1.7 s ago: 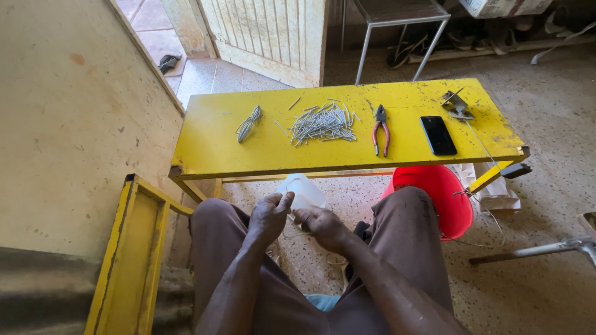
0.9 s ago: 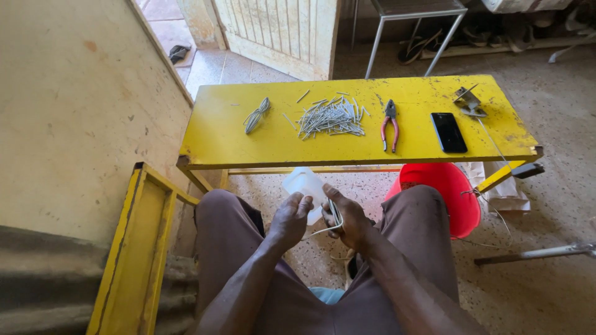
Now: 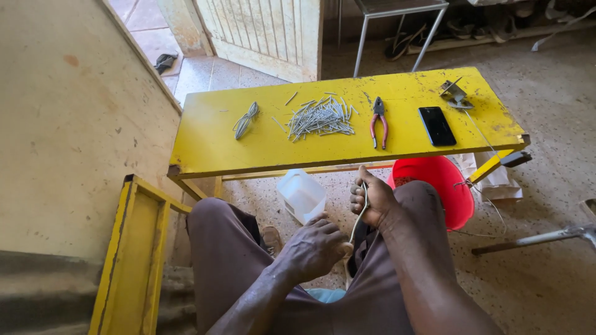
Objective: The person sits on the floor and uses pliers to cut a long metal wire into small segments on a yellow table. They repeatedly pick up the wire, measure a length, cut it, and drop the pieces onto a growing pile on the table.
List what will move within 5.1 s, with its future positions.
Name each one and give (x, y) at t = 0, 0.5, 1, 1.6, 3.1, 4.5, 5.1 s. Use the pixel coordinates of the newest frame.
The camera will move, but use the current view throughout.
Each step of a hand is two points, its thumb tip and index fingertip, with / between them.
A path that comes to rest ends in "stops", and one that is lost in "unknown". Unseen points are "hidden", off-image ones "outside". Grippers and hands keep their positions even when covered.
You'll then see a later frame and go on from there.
long grey wire with a coiled end: (363, 203) (367, 190) (370, 195) (364, 188) (366, 195) (364, 207) (364, 191)
left hand: (351, 247)/(343, 250) (332, 220)/(335, 208) (339, 228)/(338, 237) (322, 215)/(325, 209) (333, 218)/(328, 229) (345, 234)/(357, 222) (340, 230)/(348, 233)
right hand: (361, 165)/(360, 183) (392, 156)/(374, 179) (392, 160)/(381, 176) (372, 159)/(373, 175) (373, 154)/(369, 169) (365, 161)/(364, 180) (372, 157)/(360, 175)

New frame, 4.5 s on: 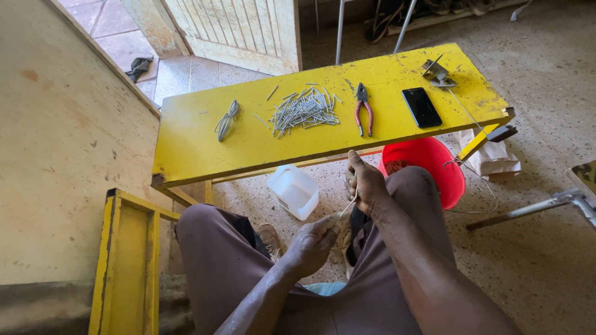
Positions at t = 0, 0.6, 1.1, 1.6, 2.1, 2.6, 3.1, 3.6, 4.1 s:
long grey wire with a coiled end: (354, 198) (353, 182) (342, 182) (341, 175) (347, 178) (350, 178) (339, 182) (336, 187) (337, 193)
left hand: (337, 228)/(348, 214) (331, 224)/(340, 226) (330, 202)/(335, 216) (322, 197)/(329, 211) (332, 212)/(330, 205) (331, 226)/(337, 203) (321, 205)/(324, 210) (323, 202)/(322, 207) (323, 194)/(317, 201)
right hand: (351, 151)/(352, 171) (357, 146)/(347, 165) (345, 157)/(342, 174) (335, 163)/(337, 176) (355, 154)/(350, 173) (350, 155)/(350, 171) (352, 157)/(346, 174) (341, 165)/(338, 180) (346, 171)/(335, 179)

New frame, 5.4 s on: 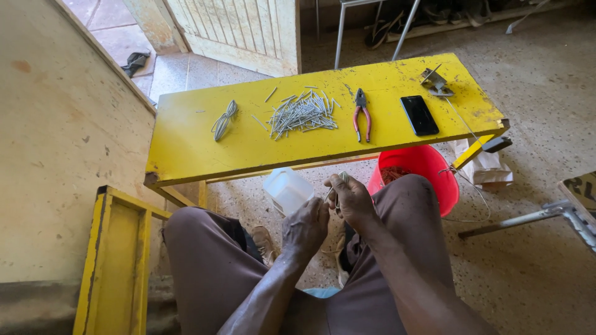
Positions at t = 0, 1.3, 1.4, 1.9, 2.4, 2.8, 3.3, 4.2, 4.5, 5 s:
long grey wire with a coiled end: (334, 189) (328, 182) (326, 182) (313, 187) (323, 181) (318, 183) (334, 180) (333, 182) (334, 185) (334, 187)
left hand: (327, 205)/(325, 211) (310, 198)/(316, 196) (307, 198)/(316, 198) (305, 196)/(300, 175) (313, 190)/(310, 175) (315, 195)/(311, 194) (308, 197)/(307, 190) (311, 196)/(330, 204) (313, 196)/(327, 211) (318, 203)/(334, 219)
right hand: (333, 178)/(326, 186) (326, 191)/(327, 193) (319, 192)/(323, 186) (313, 188)/(318, 206) (329, 179)/(327, 178) (319, 179)/(318, 195) (327, 188)/(334, 187) (344, 165)/(345, 194) (343, 168)/(353, 193) (340, 169)/(355, 193)

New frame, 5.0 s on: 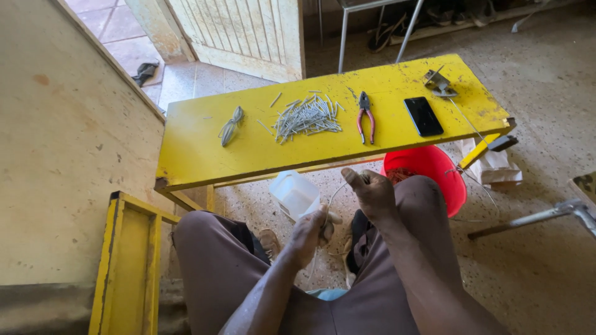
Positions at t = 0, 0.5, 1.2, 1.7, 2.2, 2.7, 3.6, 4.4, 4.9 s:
long grey wire with a coiled end: (339, 188) (344, 190) (341, 187) (336, 193) (330, 193) (338, 202) (334, 189) (339, 194) (342, 191)
left hand: (323, 205)/(340, 221) (327, 209)/(335, 225) (323, 203)/(336, 211) (325, 206)/(335, 214) (325, 203)/(332, 201) (337, 221)/(342, 220) (328, 208)/(326, 204) (322, 204)/(343, 212) (332, 206)/(340, 219)
right hand: (344, 170)/(360, 194) (345, 174)/(364, 194) (345, 173)/(355, 194) (334, 182)/(353, 200) (333, 181)/(351, 202) (342, 181)/(348, 196) (337, 179)/(343, 196) (344, 174)/(351, 191) (344, 174)/(357, 192)

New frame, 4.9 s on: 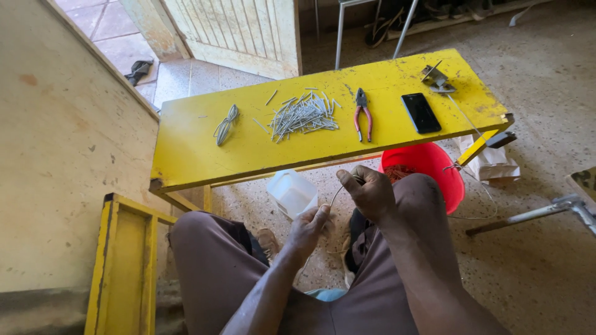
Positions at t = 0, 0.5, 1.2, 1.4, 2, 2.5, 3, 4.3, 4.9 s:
long grey wire with a coiled end: (339, 190) (359, 179) (320, 194) (321, 197) (324, 195) (325, 198) (304, 204) (262, 207) (279, 236)
left hand: (329, 205)/(337, 218) (296, 186)/(297, 174) (311, 196)/(319, 183) (312, 199)/(323, 187) (312, 208)/(311, 185) (321, 218)/(318, 192) (303, 199)/(311, 202) (294, 194)/(289, 193) (321, 206)/(328, 186)
right hand: (340, 173)/(354, 191) (364, 167)/(353, 170) (318, 189)/(329, 203) (317, 193)/(335, 207) (322, 200)/(328, 208) (320, 198)/(340, 207) (303, 214)/(313, 230) (349, 169)/(335, 167) (373, 156)/(356, 166)

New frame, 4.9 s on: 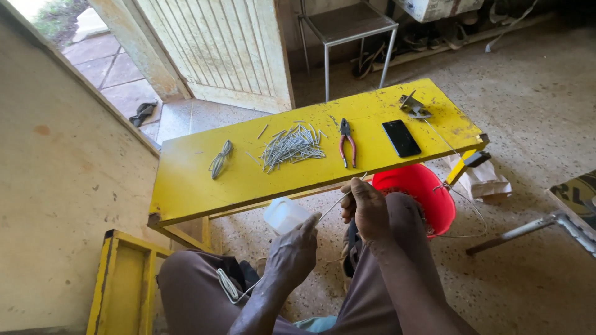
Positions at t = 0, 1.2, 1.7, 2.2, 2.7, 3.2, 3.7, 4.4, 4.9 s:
long grey wire with a coiled end: (272, 263) (335, 228) (328, 226) (334, 230) (333, 226) (333, 227) (335, 224) (260, 239) (237, 220)
left hand: (312, 231)/(318, 211) (331, 236)/(340, 228) (329, 232)/(333, 239) (333, 238)/(339, 228) (332, 232)/(329, 252) (332, 230)/(335, 234) (331, 229)/(336, 227) (325, 222)/(324, 210) (308, 207)/(307, 203)
right hand: (356, 181)/(342, 192) (355, 191)/(345, 205) (338, 201)/(329, 214) (345, 196)/(339, 216) (339, 197)/(335, 215) (343, 195)/(336, 211) (347, 196)/(336, 211) (375, 183)/(348, 201) (344, 183)/(331, 190)

